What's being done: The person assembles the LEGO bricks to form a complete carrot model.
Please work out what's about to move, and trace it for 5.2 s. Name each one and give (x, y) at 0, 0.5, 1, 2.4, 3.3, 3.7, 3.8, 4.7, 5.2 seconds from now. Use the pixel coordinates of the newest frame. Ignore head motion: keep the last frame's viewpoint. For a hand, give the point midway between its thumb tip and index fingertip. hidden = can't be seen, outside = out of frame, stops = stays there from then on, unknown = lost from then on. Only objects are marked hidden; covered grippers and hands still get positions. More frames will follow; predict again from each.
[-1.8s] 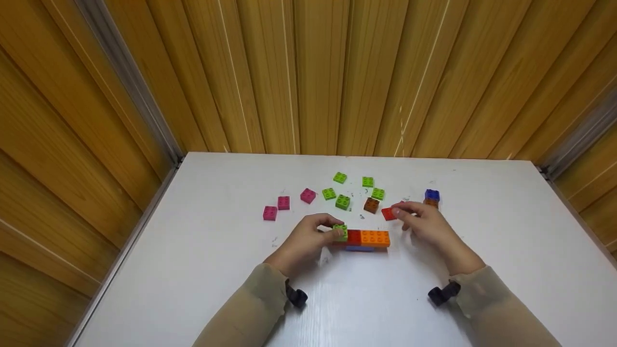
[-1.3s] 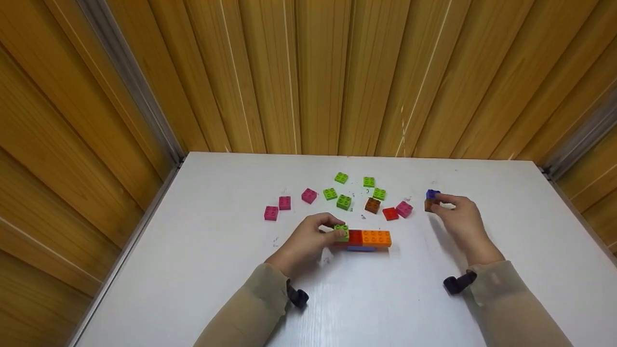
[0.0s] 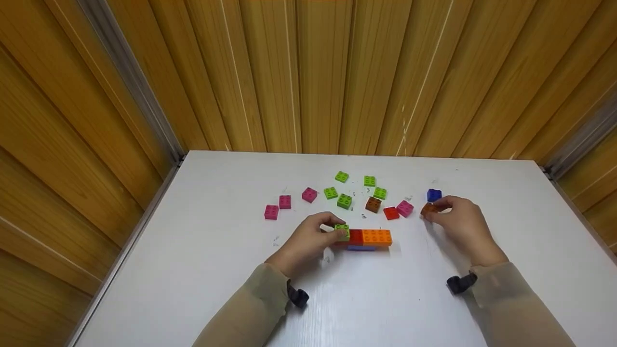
brown square LEGO brick: (428, 210) (409, 212) (402, 216) (383, 231) stops
right hand: (433, 214) (414, 217) (404, 221) (388, 234) stops

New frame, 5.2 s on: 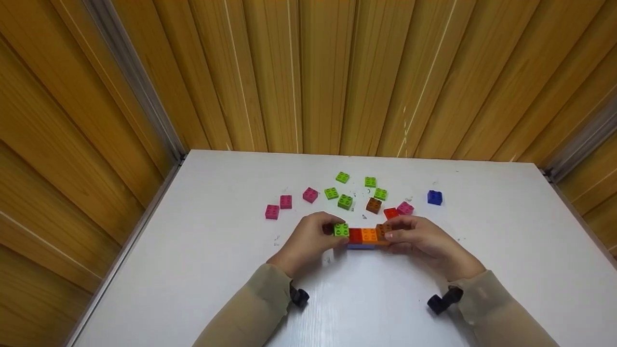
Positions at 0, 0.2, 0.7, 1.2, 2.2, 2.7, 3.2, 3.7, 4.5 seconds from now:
pink square LEGO brick: (272, 212) (272, 212) (272, 212) (273, 213) (274, 214) (286, 208) (313, 206) (345, 220) (351, 229)
left hand: (353, 236) (353, 236) (334, 213) (291, 203) (279, 216) (290, 212) (318, 211) (351, 224) (357, 234)

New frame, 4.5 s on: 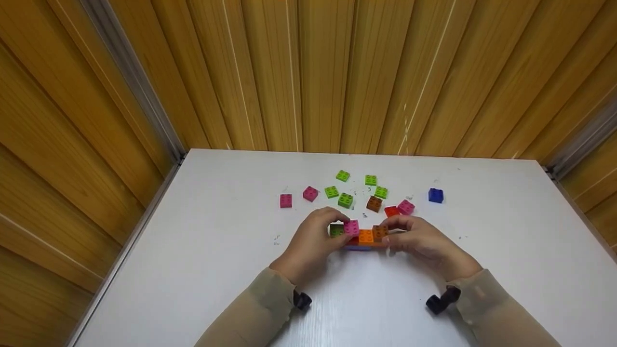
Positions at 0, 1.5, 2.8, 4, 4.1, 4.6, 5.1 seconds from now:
right hand: (385, 238) (385, 238) (386, 238) (416, 197) (415, 199) (412, 205) (412, 208)

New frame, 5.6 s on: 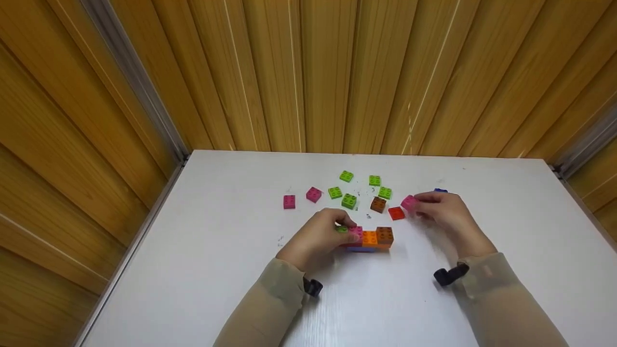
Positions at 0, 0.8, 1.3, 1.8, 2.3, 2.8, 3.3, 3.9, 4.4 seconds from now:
pink square LEGO brick: (409, 203) (387, 210) (376, 218) (371, 225) (371, 228) (369, 233) stops
right hand: (416, 203) (393, 211) (383, 219) (379, 226) (378, 231) (376, 235) stops

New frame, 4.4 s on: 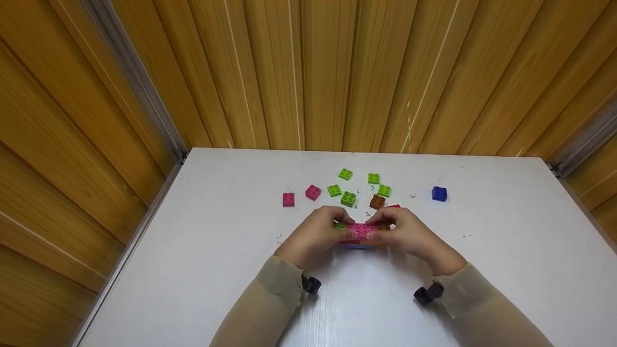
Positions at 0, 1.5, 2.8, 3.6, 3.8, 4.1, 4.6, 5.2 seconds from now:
pink square LEGO brick: (288, 200) (288, 200) (295, 201) (328, 201) (335, 206) (345, 216) (347, 222) (347, 222)
left hand: (361, 235) (349, 222) (301, 203) (333, 206) (342, 210) (352, 219) (354, 226) (354, 227)
right hand: (372, 234) (384, 231) stops

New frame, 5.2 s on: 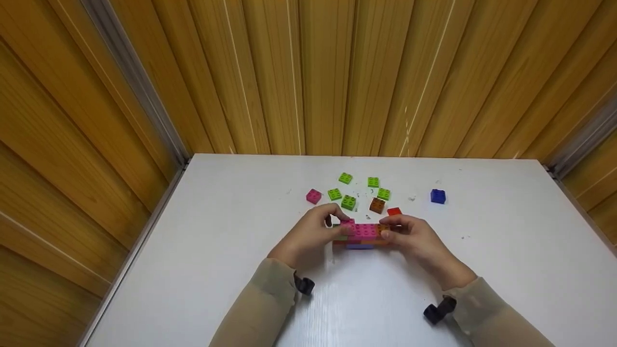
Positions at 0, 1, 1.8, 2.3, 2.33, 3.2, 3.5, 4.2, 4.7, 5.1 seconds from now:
blue square LEGO brick: (438, 196) (438, 196) (438, 196) (437, 198) (437, 198) (435, 202) (435, 202) (416, 201) (397, 207) (389, 212)
right hand: (384, 230) (384, 230) (384, 230) (421, 191) (424, 190) (442, 204) (440, 205) (419, 202) (400, 209) (392, 215)

